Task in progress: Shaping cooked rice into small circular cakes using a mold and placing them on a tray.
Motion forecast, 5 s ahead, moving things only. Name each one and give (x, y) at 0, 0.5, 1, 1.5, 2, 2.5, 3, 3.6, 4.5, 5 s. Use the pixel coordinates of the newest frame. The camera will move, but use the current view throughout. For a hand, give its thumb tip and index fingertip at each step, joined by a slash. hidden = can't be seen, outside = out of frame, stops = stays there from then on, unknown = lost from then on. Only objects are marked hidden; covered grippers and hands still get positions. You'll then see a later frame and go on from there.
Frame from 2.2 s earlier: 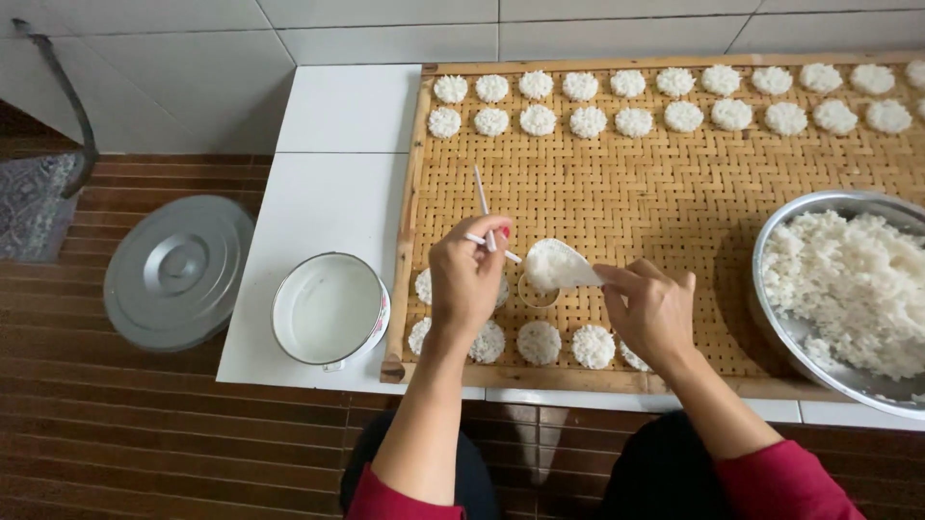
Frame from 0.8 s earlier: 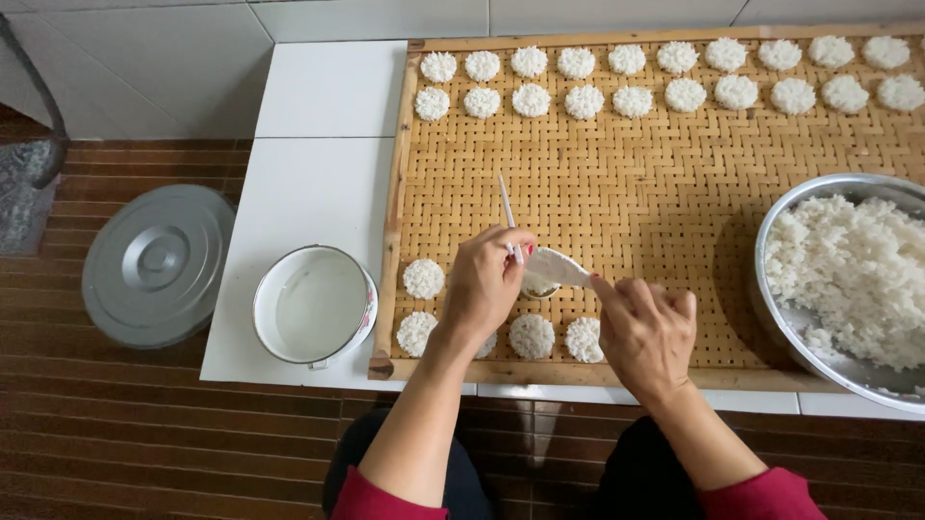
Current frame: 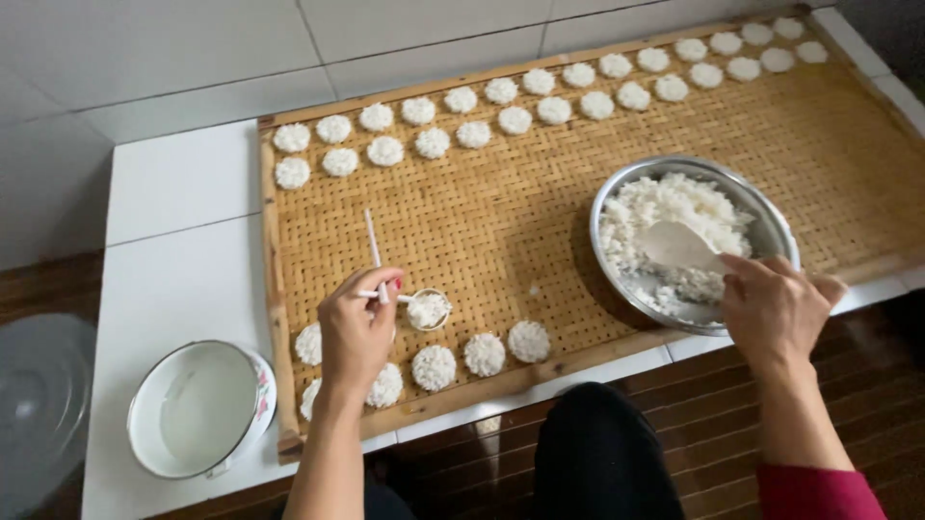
white plastic rice paddle: (694, 251) (668, 286) (687, 294) (634, 245) (456, 284) (458, 285) (461, 282) (469, 276) (664, 274) (666, 270)
small spoon with long pale handle: (373, 246) (377, 241) (374, 242) (359, 245) (367, 245) (400, 248) (402, 247) (391, 247) (376, 269) (411, 313)
small spoon with white handle: (390, 298) (390, 293) (388, 293) (376, 293) (383, 296) (405, 298) (407, 297) (398, 296) (380, 306) (378, 312)
left hand: (395, 289)/(402, 271) (388, 288)/(397, 270) (388, 289)/(396, 266) (379, 287)/(385, 269) (390, 282)/(399, 269) (416, 290)/(428, 276) (416, 287)/(428, 276) (406, 286)/(417, 274) (380, 279)/(387, 258) (405, 300)/(409, 272)
right hand: (732, 271)/(723, 254) (685, 294)/(696, 277) (742, 306)/(729, 287) (684, 268)/(677, 247) (490, 290)/(479, 288) (492, 293)/(480, 288) (490, 294)/(483, 286) (499, 294)/(493, 283) (687, 269)/(691, 258) (438, 282)/(421, 276)

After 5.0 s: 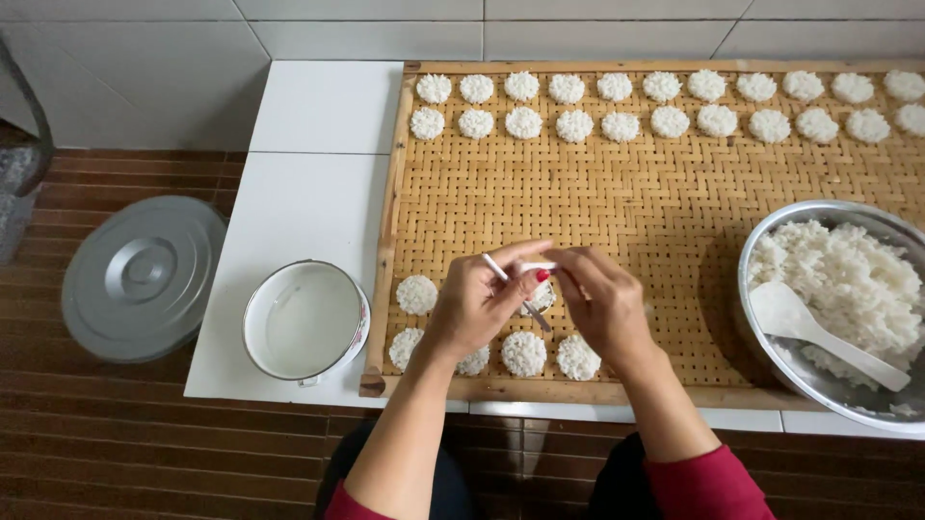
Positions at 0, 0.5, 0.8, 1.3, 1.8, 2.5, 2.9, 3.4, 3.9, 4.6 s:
small spoon with long pale handle: (532, 289) (648, 271) (609, 275) (614, 270) (602, 276) (601, 281) (599, 284) stops
small spoon with white handle: (506, 279) (496, 266) (508, 266) stops
left hand: (539, 275)/(547, 249) (490, 242)/(508, 233) (502, 244)/(518, 237) (503, 240)/(520, 236) (505, 242)/(518, 237) (504, 244)/(521, 239) stops
right hand: (563, 266)/(548, 255) (648, 270)/(639, 271) (610, 275)/(601, 273) (613, 266)/(602, 264) (601, 272)/(591, 271) (605, 279)/(596, 277) (597, 282)/(592, 282) (592, 285)/(585, 287) (605, 286)/(598, 286) (600, 286)/(591, 286)

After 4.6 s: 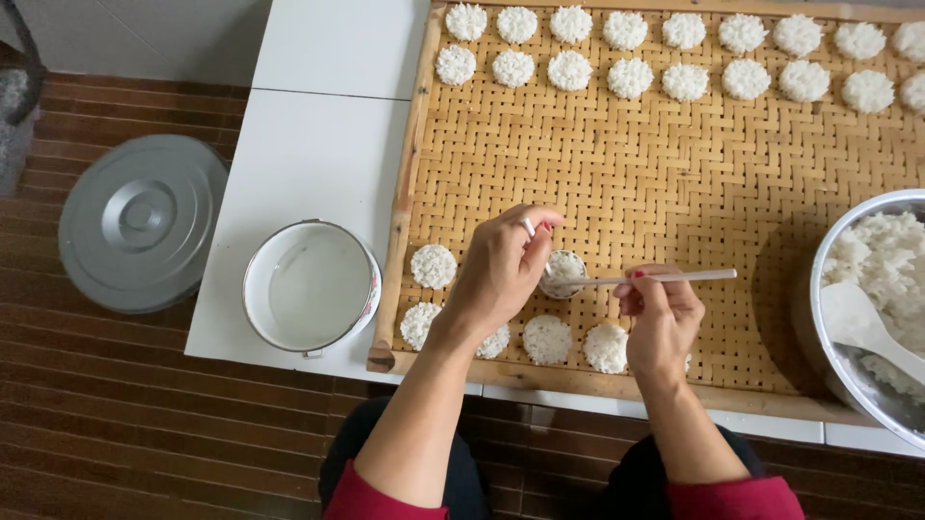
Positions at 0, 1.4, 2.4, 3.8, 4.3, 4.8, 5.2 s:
small spoon with long pale handle: (639, 279) (683, 272) (660, 273) (659, 267) (656, 261) (646, 260) (647, 260)
left hand: (539, 230)/(561, 226) (539, 222)/(561, 216) (542, 225)/(562, 221) (544, 220)/(563, 214) (544, 219)/(563, 213) stops
right hand: (642, 274)/(632, 274) (690, 266)/(683, 262) (660, 266)/(650, 271) (670, 262)/(662, 260) (668, 256)/(659, 254) (655, 256)/(647, 256) (655, 255)/(648, 257)

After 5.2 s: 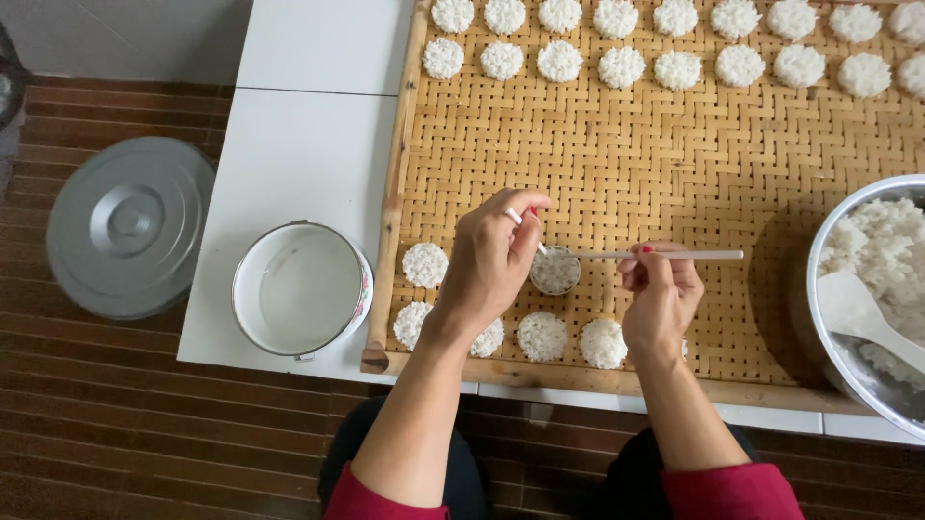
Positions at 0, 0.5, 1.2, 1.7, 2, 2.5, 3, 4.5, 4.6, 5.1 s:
right hand: (649, 249)/(642, 251) (638, 245)/(628, 244) (629, 254)/(620, 254) (643, 251)/(631, 253) (639, 248)/(629, 249) (628, 254)/(620, 255) (628, 256)/(619, 257) (650, 257)/(641, 258) (661, 253)/(654, 255) (657, 251)/(652, 253)

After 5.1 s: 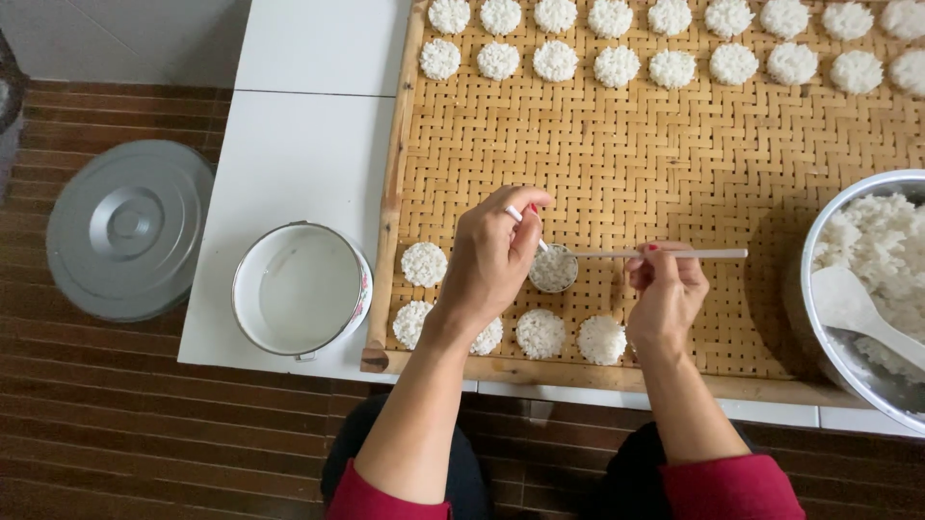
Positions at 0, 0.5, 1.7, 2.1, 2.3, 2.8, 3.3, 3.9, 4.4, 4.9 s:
right hand: (655, 249)/(649, 251) (656, 246)/(649, 248) (650, 252)/(636, 256) (653, 252)/(639, 255) (664, 255)/(650, 259) (650, 255)/(642, 259) (639, 255)/(630, 259) (643, 254)/(634, 257) (633, 248)/(625, 248) (643, 245)/(631, 245)

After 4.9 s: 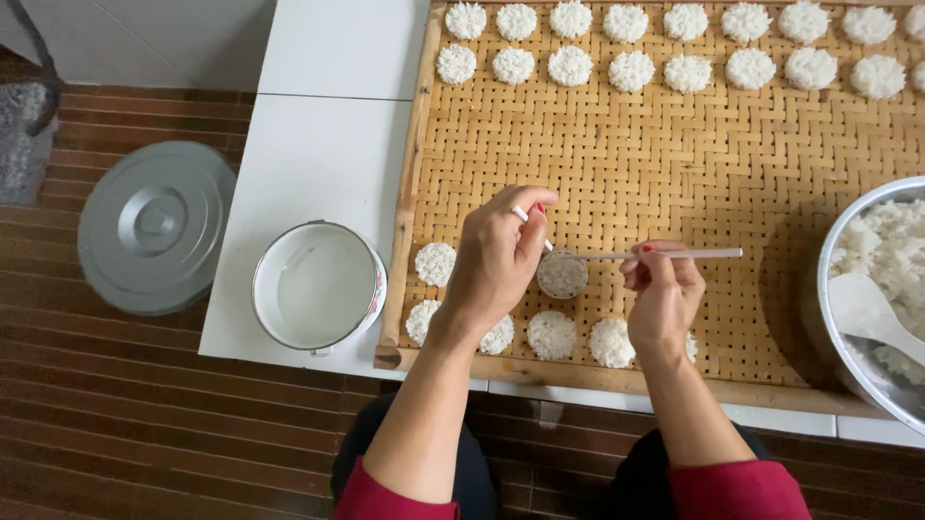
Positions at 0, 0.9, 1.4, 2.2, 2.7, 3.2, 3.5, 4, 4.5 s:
small spoon with long pale handle: (645, 254) (657, 261) (514, 242) (430, 219) stops
small spoon with white handle: (541, 237) (522, 248) (467, 271) (415, 253) stops
small metal ring mold: hidden (502, 288) (502, 288) (501, 279) (495, 288) (499, 283) (496, 283) (499, 276) (548, 275)
left hand: (535, 208)/(557, 201) (528, 230)/(553, 194) (519, 251)/(536, 243) (427, 227)/(436, 213) stops
right hand: (653, 249)/(641, 249) (652, 254)/(638, 251) (562, 229)/(566, 202) (517, 295)/(498, 243) (502, 306)/(488, 238) (511, 298)/(486, 244) (512, 295)/(481, 240) (514, 292)/(491, 245) (531, 278)/(539, 274)

